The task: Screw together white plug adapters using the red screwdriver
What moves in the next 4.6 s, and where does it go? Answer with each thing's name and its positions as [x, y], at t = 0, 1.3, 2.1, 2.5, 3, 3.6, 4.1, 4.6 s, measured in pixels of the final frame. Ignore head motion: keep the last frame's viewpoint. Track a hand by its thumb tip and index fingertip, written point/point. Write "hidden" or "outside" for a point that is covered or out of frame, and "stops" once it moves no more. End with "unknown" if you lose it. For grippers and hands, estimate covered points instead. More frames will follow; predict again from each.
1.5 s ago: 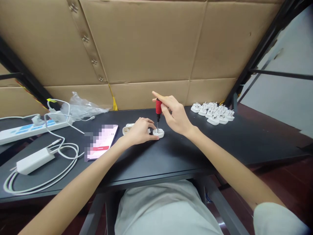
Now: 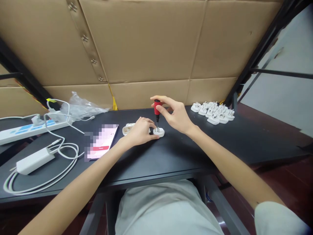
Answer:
red screwdriver: [157, 112] [160, 107] [169, 112] [165, 120] [164, 116] [159, 126] [162, 124] [162, 124]
white plug adapter: [158, 133] [155, 120] stops
white plug base with pins: hidden hidden [146, 132] [146, 132] [146, 132] [147, 134] [150, 129] [152, 129]
white plug cover: hidden hidden hidden [144, 124] [146, 127] [145, 126] [148, 113] [150, 122]
left hand: [160, 137]/[157, 132] [158, 129]/[152, 119] [153, 120]/[147, 121] [141, 128]/[144, 126] [143, 129]/[146, 127] [145, 128]/[146, 126] [149, 117]/[148, 115] [150, 127]/[147, 124]
right hand: [156, 106]/[151, 101] [154, 109]/[158, 108] [162, 100]/[169, 107] [153, 113]/[160, 115] [151, 114]/[156, 121] [151, 136]/[151, 133] [155, 132]/[156, 130] [156, 132]/[154, 129]

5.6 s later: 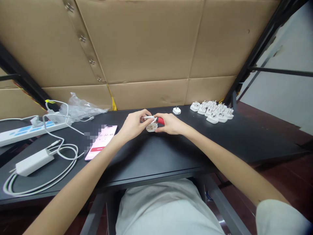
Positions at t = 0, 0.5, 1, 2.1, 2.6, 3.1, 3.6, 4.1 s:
red screwdriver: [161, 121] [162, 120] [162, 119] [163, 118] [163, 118] [162, 118] [164, 116] [165, 115]
white plug base with pins: [152, 127] [152, 125] [152, 124] [152, 122] [152, 121] [152, 120] [153, 121] [153, 117]
white plug cover: [149, 117] [144, 114] [146, 115] [146, 110] [148, 116] [152, 117] [153, 118] [153, 115]
left hand: [155, 119]/[152, 119] [148, 120]/[146, 113] [151, 121]/[148, 114] [150, 116]/[146, 107] [149, 119]/[149, 114] [152, 115]/[150, 113] [153, 120]/[152, 119] [154, 121]/[146, 117]
right hand: [155, 131]/[152, 121] [154, 130]/[151, 120] [154, 129]/[151, 118] [154, 127]/[152, 114] [154, 126]/[152, 112] [154, 125]/[152, 117] [156, 123]/[154, 118] [155, 120]/[154, 116]

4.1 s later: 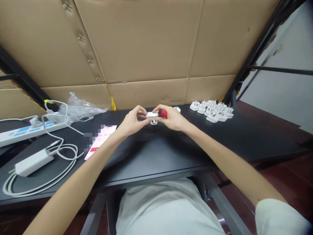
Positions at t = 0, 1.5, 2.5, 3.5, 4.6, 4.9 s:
red screwdriver: [164, 114] [163, 113] [167, 112] [178, 104] [175, 109] [175, 109]
white plug base with pins: [152, 117] [152, 114] [154, 123] [154, 131] stops
white plug cover: [152, 114] [152, 112] [154, 126] [154, 135] stops
small brass screw: hidden hidden hidden [175, 122] [167, 127] [165, 129]
left hand: [153, 121]/[146, 116] [153, 112]/[147, 113] [155, 123]/[155, 122] [154, 130]/[153, 131] [154, 131]/[153, 132] [154, 126]/[154, 130]
right hand: [154, 119]/[154, 116] [154, 117]/[150, 112] [159, 114]/[160, 121] [170, 94]/[170, 101] [170, 86]/[170, 99] [171, 86]/[171, 99]

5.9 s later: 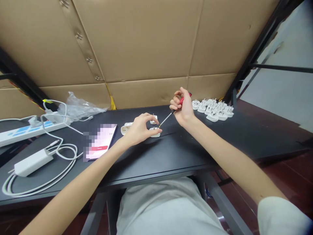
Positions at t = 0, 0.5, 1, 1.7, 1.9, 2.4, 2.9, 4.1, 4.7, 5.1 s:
red screwdriver: [177, 108] [180, 105] [180, 103] [182, 102] [181, 103] [182, 102] [182, 102] [181, 101] [180, 99] [180, 98]
small brass screw: [159, 127] [155, 122] [152, 113] [156, 115] [157, 116] [157, 116] [157, 116] [159, 118] [158, 118] [155, 113]
left hand: [162, 131]/[158, 126] [156, 122]/[155, 124] [152, 116]/[151, 116] [158, 117]/[154, 117] [159, 117]/[155, 117] [159, 118]/[154, 117] [160, 119]/[155, 118] [163, 121]/[158, 120] [164, 126]/[158, 120] [161, 120]/[156, 119]
right hand: [178, 84]/[178, 95] [183, 83]/[181, 93] [185, 77]/[178, 93] [192, 84]/[180, 96] [193, 80]/[181, 96] [192, 82]/[180, 96] [193, 81]/[181, 96] [190, 75]/[179, 93] [180, 80]/[178, 92] [179, 85]/[182, 88]

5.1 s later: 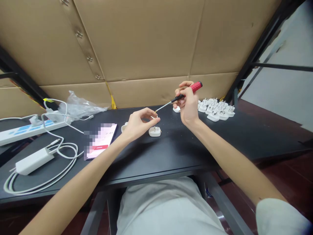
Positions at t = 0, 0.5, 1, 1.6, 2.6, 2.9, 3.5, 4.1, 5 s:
red screwdriver: [181, 97] [180, 96] [178, 96] [173, 98] [162, 108] [161, 109] [159, 110] stops
small brass screw: [156, 112] [157, 113] [157, 114] [158, 120] [157, 128] [157, 128] [157, 129] hidden hidden
left hand: [161, 119]/[156, 118] [161, 114]/[158, 116] [161, 115]/[159, 118] [161, 130]/[159, 121] [157, 136]/[157, 125] stops
right hand: [179, 84]/[182, 87] [176, 88]/[183, 87] [174, 87]/[180, 87] [166, 90]/[168, 92] [154, 108]/[156, 100] [151, 113]/[165, 83] [162, 102]/[153, 91] [157, 102]/[158, 95] [157, 104]/[154, 97]

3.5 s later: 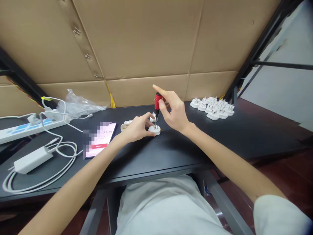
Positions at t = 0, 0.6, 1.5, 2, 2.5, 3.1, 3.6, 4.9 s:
left hand: [157, 136]/[154, 122] [158, 136]/[154, 123] [157, 136]/[154, 124] [157, 136]/[154, 123] [157, 136]/[153, 124] [156, 136]/[153, 124] [156, 136]/[154, 125] [150, 134]/[144, 131]
right hand: [161, 101]/[152, 89] [156, 101]/[157, 94] [155, 103]/[153, 95] [151, 104]/[154, 97] [158, 102]/[147, 94] [149, 102]/[148, 100] [151, 104]/[152, 101] [153, 99]/[155, 96]

